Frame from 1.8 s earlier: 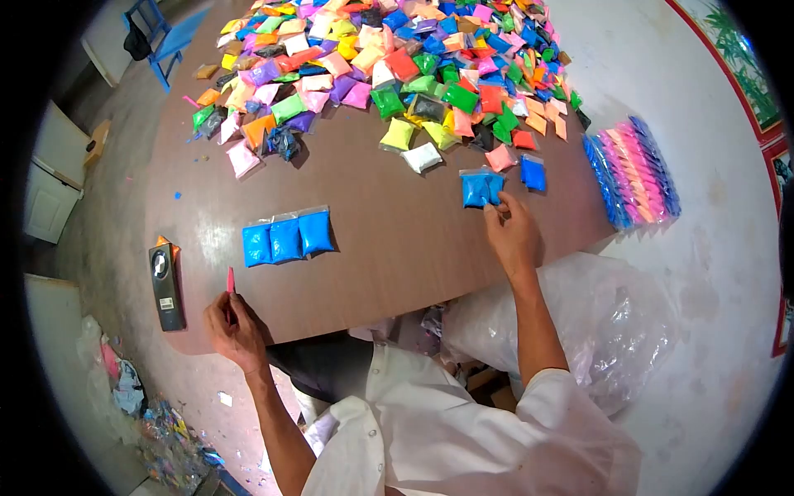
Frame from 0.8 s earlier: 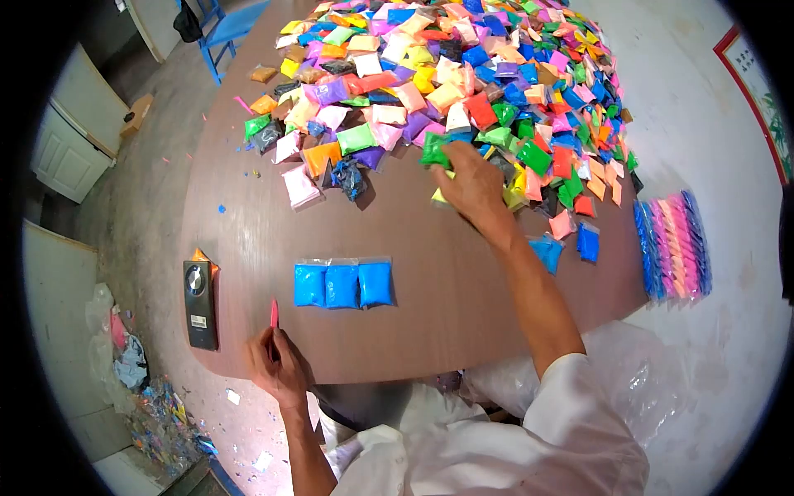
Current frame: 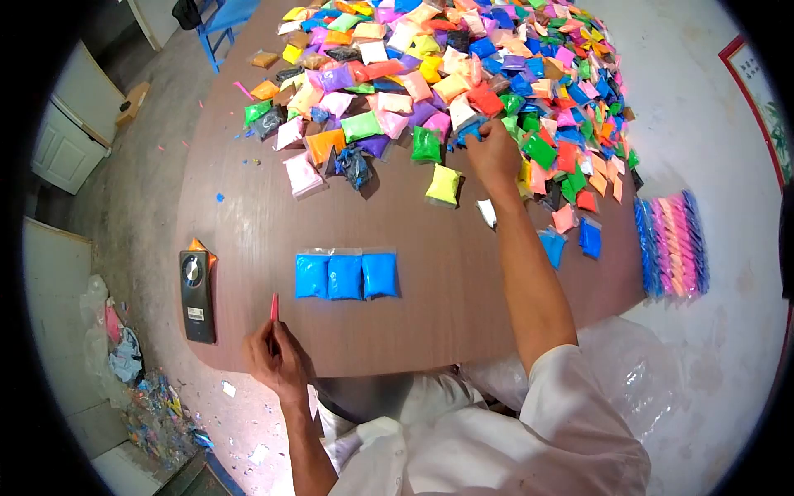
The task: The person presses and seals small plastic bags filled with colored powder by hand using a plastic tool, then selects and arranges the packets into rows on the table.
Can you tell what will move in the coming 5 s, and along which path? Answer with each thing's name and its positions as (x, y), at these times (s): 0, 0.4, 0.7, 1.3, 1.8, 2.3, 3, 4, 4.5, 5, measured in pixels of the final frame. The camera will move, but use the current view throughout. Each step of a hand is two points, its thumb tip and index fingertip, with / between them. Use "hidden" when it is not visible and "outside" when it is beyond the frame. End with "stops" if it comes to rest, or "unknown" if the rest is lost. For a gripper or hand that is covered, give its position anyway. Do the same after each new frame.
blue powder packet: (468, 131) (552, 222) (564, 260) stops
blue powder packet: hidden hidden hidden hidden hidden hidden (494, 133) (449, 313) (455, 289) (476, 279)
right hand: (468, 135)/(484, 132) (551, 238)/(559, 226) (567, 272)/(571, 260) (568, 275)/(571, 268) (527, 248)/(530, 238) (502, 163)/(513, 152) (492, 144)/(501, 140) (467, 319)/(469, 298) (454, 311)/(463, 291) (479, 311)/(495, 282)

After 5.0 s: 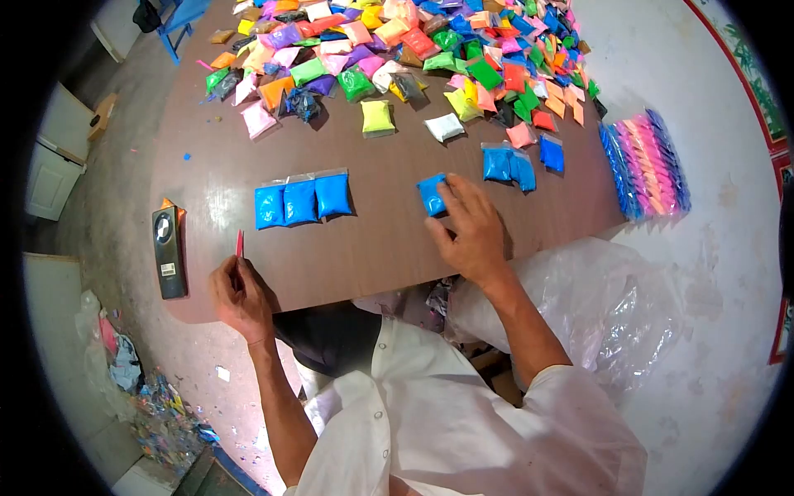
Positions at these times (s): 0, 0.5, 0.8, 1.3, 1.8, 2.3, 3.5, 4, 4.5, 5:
blue powder packet: (433, 195) (473, 165) stops
blue powder packet: hidden hidden hidden hidden hidden hidden (358, 30) (427, 167) (426, 217) (428, 215)
right hand: (435, 218)/(446, 185) (471, 187)/(479, 169) (470, 199)/(475, 185) (467, 201)/(471, 188) (466, 200)/(468, 189) (418, 115)/(419, 108) (369, 13)/(366, 21) (444, 171)/(439, 141) (445, 235)/(451, 206) (439, 242)/(443, 218)

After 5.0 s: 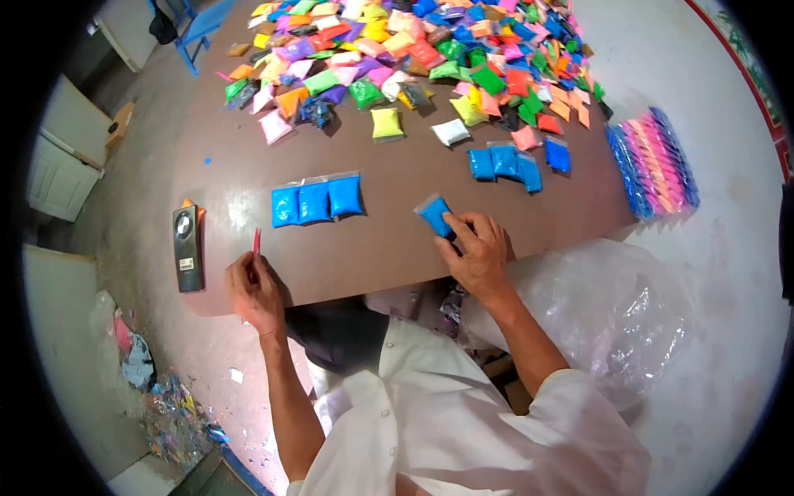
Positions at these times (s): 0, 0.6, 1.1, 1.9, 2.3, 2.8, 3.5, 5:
blue powder packet: (530, 172) (530, 172) (530, 172) (530, 172) (530, 172) (530, 173) (547, 201) (566, 209)
blue powder packet: (435, 215) (506, 202) stops
right hand: (445, 240)/(448, 216) (507, 223)/(519, 207) (504, 221)/(507, 202) (512, 229)/(512, 221) (512, 227)/(516, 219) (535, 193)/(547, 183) (547, 217)/(560, 207) (568, 224)/(573, 212)

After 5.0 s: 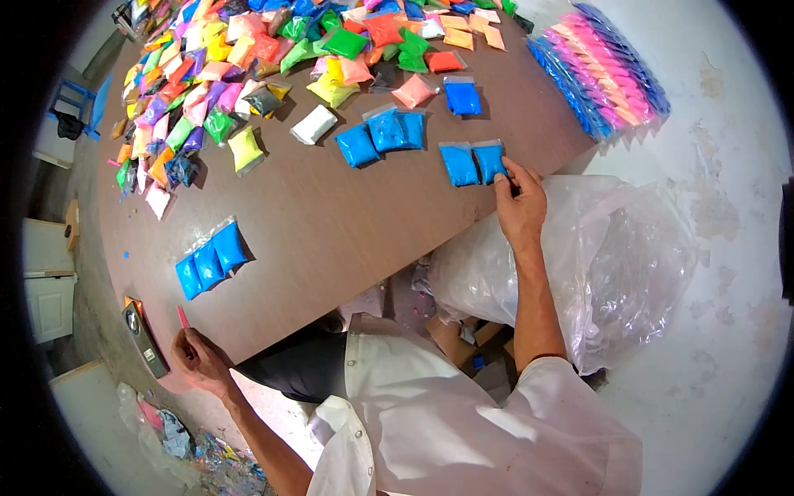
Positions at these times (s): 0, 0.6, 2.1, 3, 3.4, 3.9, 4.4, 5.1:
blue powder packet: (490, 161) (452, 164) stops
blue powder packet: (356, 145) (356, 145) (356, 145) (327, 186) (324, 199) (305, 180) (289, 160) (289, 160)
blue powder packet: (459, 164) (452, 146) (359, 146) (356, 157) (356, 174) (336, 162) (316, 145) (316, 145)
right hand: (499, 178)/(504, 160) (460, 164)/(464, 146) (350, 176)/(355, 157) (362, 182)/(358, 169) (359, 212)/(355, 189) (314, 203)/(321, 178) (319, 198)/(323, 172) (355, 228)/(354, 214)

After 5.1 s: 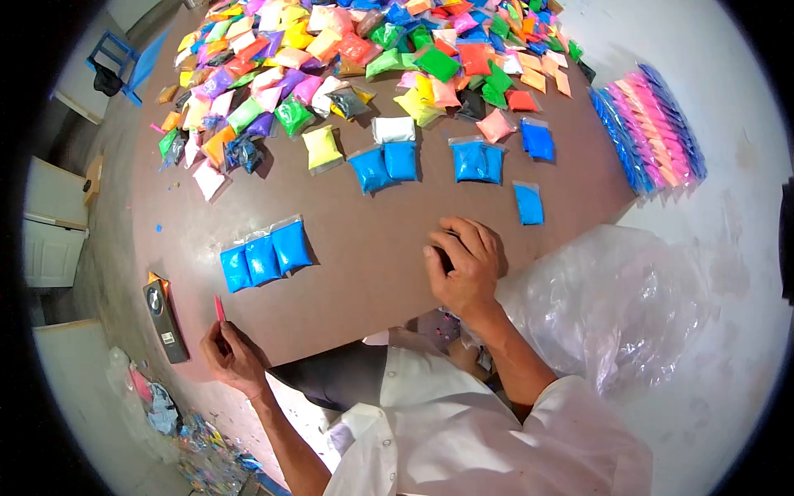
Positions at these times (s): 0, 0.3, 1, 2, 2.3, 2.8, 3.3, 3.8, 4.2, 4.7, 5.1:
blue powder packet: (494, 164) (494, 158) (470, 194) (471, 197) (471, 197) (471, 197) (471, 197) hidden hidden hidden hidden
blue powder packet: (528, 203) (528, 203) (528, 203) (495, 186) (496, 187) (493, 187) (493, 187) (493, 187) (493, 187) hidden hidden
right hand: (432, 250)/(435, 237) (467, 194)/(473, 174) (466, 225)/(465, 207) (502, 211)/(509, 192) (506, 209)/(509, 191) (513, 210)/(518, 193) (499, 147)/(504, 129) (414, 142)/(416, 128) (403, 178)/(403, 161) (392, 164)/(392, 149) (312, 109)/(311, 95)

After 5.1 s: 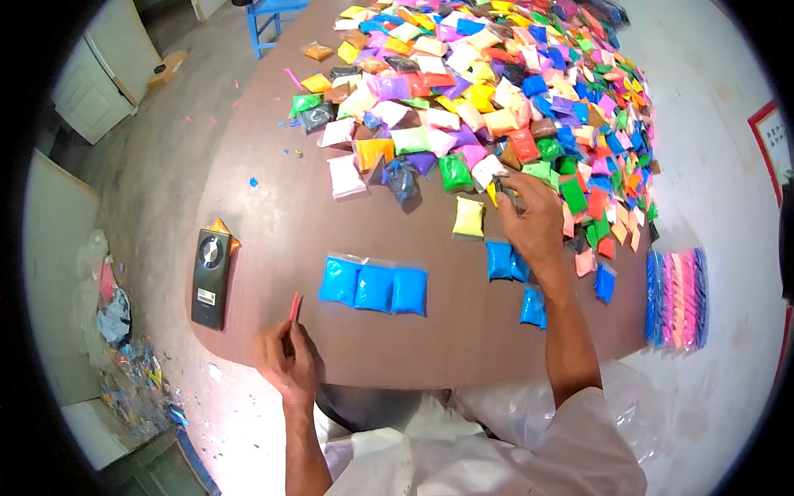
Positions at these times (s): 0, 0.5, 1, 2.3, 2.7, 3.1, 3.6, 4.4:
dark blue powder packet: hidden hidden hidden hidden hidden (408, 68) (410, 76) (471, 261)
pale pink powder packet: hidden (416, 56) (416, 56) (416, 56) (410, 78) (371, 104) (375, 111) (375, 111)
right hand: (502, 196)/(507, 184) (380, 120)/(381, 94) (425, 96)/(428, 87) (451, 90)/(457, 82) (424, 77)/(437, 65) (386, 105)/(393, 103) (424, 79)/(437, 77) (488, 262)/(487, 250)

